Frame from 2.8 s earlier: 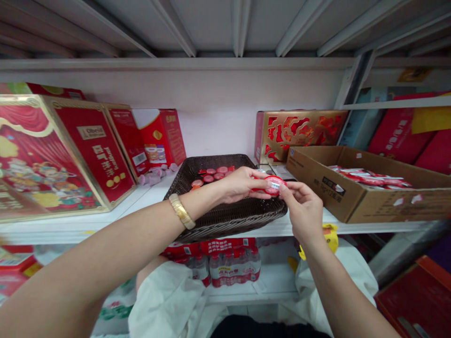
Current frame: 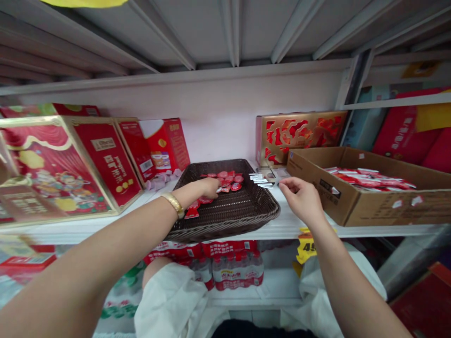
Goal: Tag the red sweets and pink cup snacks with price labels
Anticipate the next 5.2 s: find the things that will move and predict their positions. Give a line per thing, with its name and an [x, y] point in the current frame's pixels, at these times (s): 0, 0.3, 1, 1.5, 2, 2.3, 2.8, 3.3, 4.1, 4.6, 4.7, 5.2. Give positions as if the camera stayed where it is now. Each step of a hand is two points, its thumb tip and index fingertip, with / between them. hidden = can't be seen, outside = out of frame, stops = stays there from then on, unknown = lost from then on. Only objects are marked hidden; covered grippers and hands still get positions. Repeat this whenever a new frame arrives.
red wrapped sweet: [226, 189] [233, 187] [255, 178] [263, 190] [263, 194] [263, 195] [264, 190] [275, 192] hidden hidden hidden hidden
white price label: hidden hidden [279, 177] [277, 187] [268, 191] [267, 191] [268, 189] [276, 189] hidden hidden hidden hidden
left hand: [217, 198]/[221, 193] [217, 198]/[221, 192] [259, 179]/[260, 172] [269, 190]/[275, 183] [271, 193]/[275, 188] [272, 193]/[276, 188] [268, 190]/[273, 180] [274, 193]/[268, 194] [311, 143]/[306, 134] [210, 196]/[211, 191] [207, 204]/[210, 194] [212, 204]/[205, 201]
right hand: [280, 185]/[279, 187] [273, 187]/[273, 186] [286, 181]/[288, 178] [284, 191]/[285, 187] [276, 193]/[274, 190] [273, 192]/[274, 188] [276, 191]/[274, 190] [286, 190]/[283, 188] [422, 146]/[418, 142] [286, 178]/[285, 178] [281, 179]/[281, 179] [270, 182]/[270, 185]

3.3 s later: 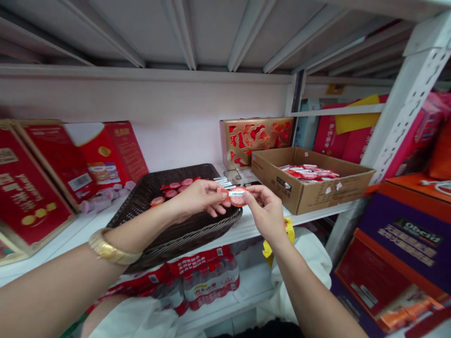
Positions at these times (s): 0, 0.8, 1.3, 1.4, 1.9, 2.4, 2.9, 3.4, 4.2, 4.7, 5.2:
red wrapped sweet: [164, 217] [164, 217] [164, 217] [164, 217] [168, 214] [206, 184] [232, 195] [232, 200] [232, 204] stops
white price label: hidden hidden hidden hidden hidden [239, 183] [244, 192] [240, 198] [240, 203] stops
left hand: [234, 198]/[230, 200] [264, 148]/[260, 140] [171, 210]/[172, 205] [168, 221]/[172, 208] [174, 219]/[165, 217] [213, 180]/[216, 186] [235, 187]/[243, 192] [241, 198]/[245, 198] [240, 206]/[246, 202] [240, 209]/[246, 203] [241, 210]/[246, 204]
right hand: [245, 194]/[243, 192] [335, 147]/[333, 144] [247, 181]/[246, 181] [243, 183]/[243, 183] [235, 187]/[234, 189] [246, 180]/[248, 176] [253, 189]/[256, 184] [244, 194]/[250, 189] [247, 198]/[247, 194] [245, 200]/[245, 197] [243, 201]/[245, 197]

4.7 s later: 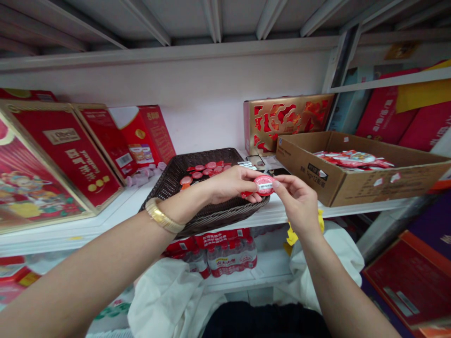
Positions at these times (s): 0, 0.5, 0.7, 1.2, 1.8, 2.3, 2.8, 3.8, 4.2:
red wrapped sweet: [261, 186] [261, 185] [261, 186] [299, 172] hidden hidden hidden hidden hidden
red wrapped sweet: [178, 205] [178, 205] [178, 205] [178, 205] [178, 205] [178, 205] [180, 207] [228, 178] [234, 185]
white price label: [265, 187] [264, 187] [264, 187] [303, 173] hidden hidden hidden hidden hidden
white price label: hidden hidden hidden hidden hidden hidden hidden [254, 169] [241, 182]
left hand: [268, 192]/[274, 186] [270, 192]/[275, 187] [270, 192]/[274, 187] [286, 177]/[290, 172] [266, 141]/[267, 135] [194, 209]/[184, 200] [193, 213]/[193, 198] [234, 180]/[240, 177] [239, 179]/[248, 182]
right hand: [273, 183]/[273, 180] [271, 184]/[273, 180] [273, 184]/[273, 181] [316, 172]/[316, 165] [374, 143]/[367, 140] [270, 168]/[270, 169] [264, 168]/[264, 169] [260, 166]/[267, 164] [248, 177]/[253, 173]

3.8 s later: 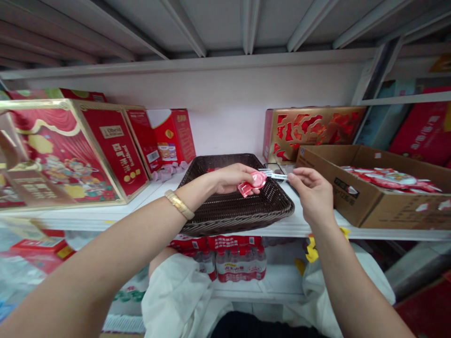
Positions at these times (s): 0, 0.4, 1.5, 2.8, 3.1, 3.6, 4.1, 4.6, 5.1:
red wrapped sweet: [253, 183] [259, 191] [261, 191] [276, 184] [328, 182] hidden hidden hidden hidden
red wrapped sweet: hidden hidden hidden hidden hidden hidden [207, 184] [205, 188] [247, 182]
white price label: [279, 177] [266, 188] [267, 188] [281, 181] [336, 178] hidden hidden hidden hidden
left hand: [258, 186]/[264, 183] [265, 185]/[273, 189] [269, 196]/[275, 193] [273, 191]/[279, 185] [319, 183]/[324, 177] [351, 146]/[349, 140] [217, 182]/[214, 181] [211, 191]/[210, 187] [253, 182]/[261, 181]
right hand: [287, 175]/[293, 173] [274, 184]/[278, 180] [274, 187]/[275, 184] [292, 182]/[293, 175] [357, 175]/[356, 166] outside/[448, 162] [303, 176]/[300, 175] [286, 178]/[284, 179] [277, 179]/[274, 170]

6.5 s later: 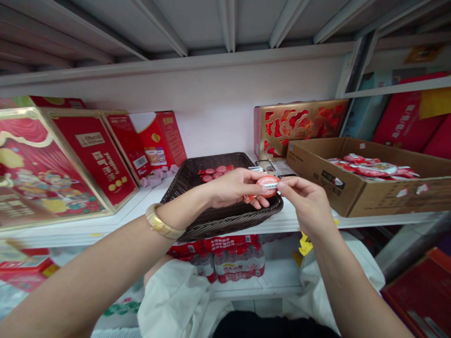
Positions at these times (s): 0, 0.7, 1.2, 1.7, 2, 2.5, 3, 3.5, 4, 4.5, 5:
dark wicker basket: [220, 197] [220, 197] [220, 197] [220, 197] [220, 197] [214, 193] [211, 204] stops
red wrapped sweet: [264, 187] [261, 190] [271, 185] [372, 139] hidden hidden hidden hidden hidden hidden hidden
red wrapped sweet: hidden hidden hidden hidden hidden hidden hidden [237, 187] [236, 167] [268, 184] [267, 194]
white price label: [270, 186] [266, 188] [273, 184] [374, 137] hidden hidden hidden hidden hidden hidden hidden
white price label: hidden hidden hidden hidden hidden hidden [260, 184] [260, 184] [260, 184] [292, 182] [274, 189]
left hand: [277, 194]/[282, 187] [271, 188]/[279, 189] [277, 189]/[275, 192] [348, 147]/[357, 144] [336, 149]/[328, 140] [252, 232]/[252, 232] [239, 191]/[241, 188] [234, 195]/[235, 187] [241, 175]/[238, 175] [277, 181]/[282, 182] [270, 200]/[284, 193]
right hand: [277, 186]/[278, 190] [274, 184]/[274, 180] [280, 182]/[281, 180] [388, 129]/[383, 134] [427, 133]/[417, 135] [319, 173]/[314, 175] [283, 183]/[282, 186] [270, 184]/[269, 186] [267, 182]/[267, 184] [303, 181]/[302, 177] [284, 189]/[281, 185]

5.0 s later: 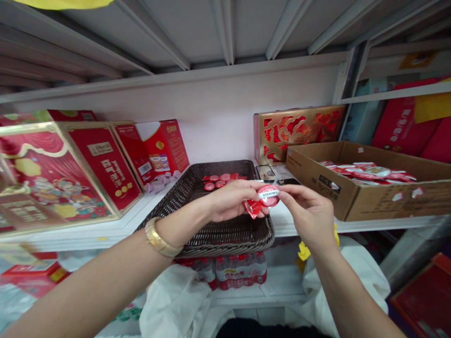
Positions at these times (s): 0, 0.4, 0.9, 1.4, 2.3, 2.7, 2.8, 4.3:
red wrapped sweet: [264, 199] [263, 198] [264, 198] [265, 198] [324, 176] hidden hidden hidden
white price label: [270, 194] [270, 193] [268, 195] [269, 195] [330, 170] hidden hidden hidden
left hand: [266, 204]/[279, 198] [275, 198]/[279, 198] [277, 201]/[282, 199] [273, 202]/[280, 201] [317, 181]/[323, 179] [322, 179]/[322, 169] [321, 208]/[319, 195] [210, 192]/[212, 192]
right hand: [279, 193]/[277, 190] [280, 194]/[278, 186] [276, 196]/[274, 189] [277, 195]/[275, 190] [342, 169]/[339, 165] [411, 156]/[409, 152] [399, 160]/[396, 157] [259, 197]/[255, 191]

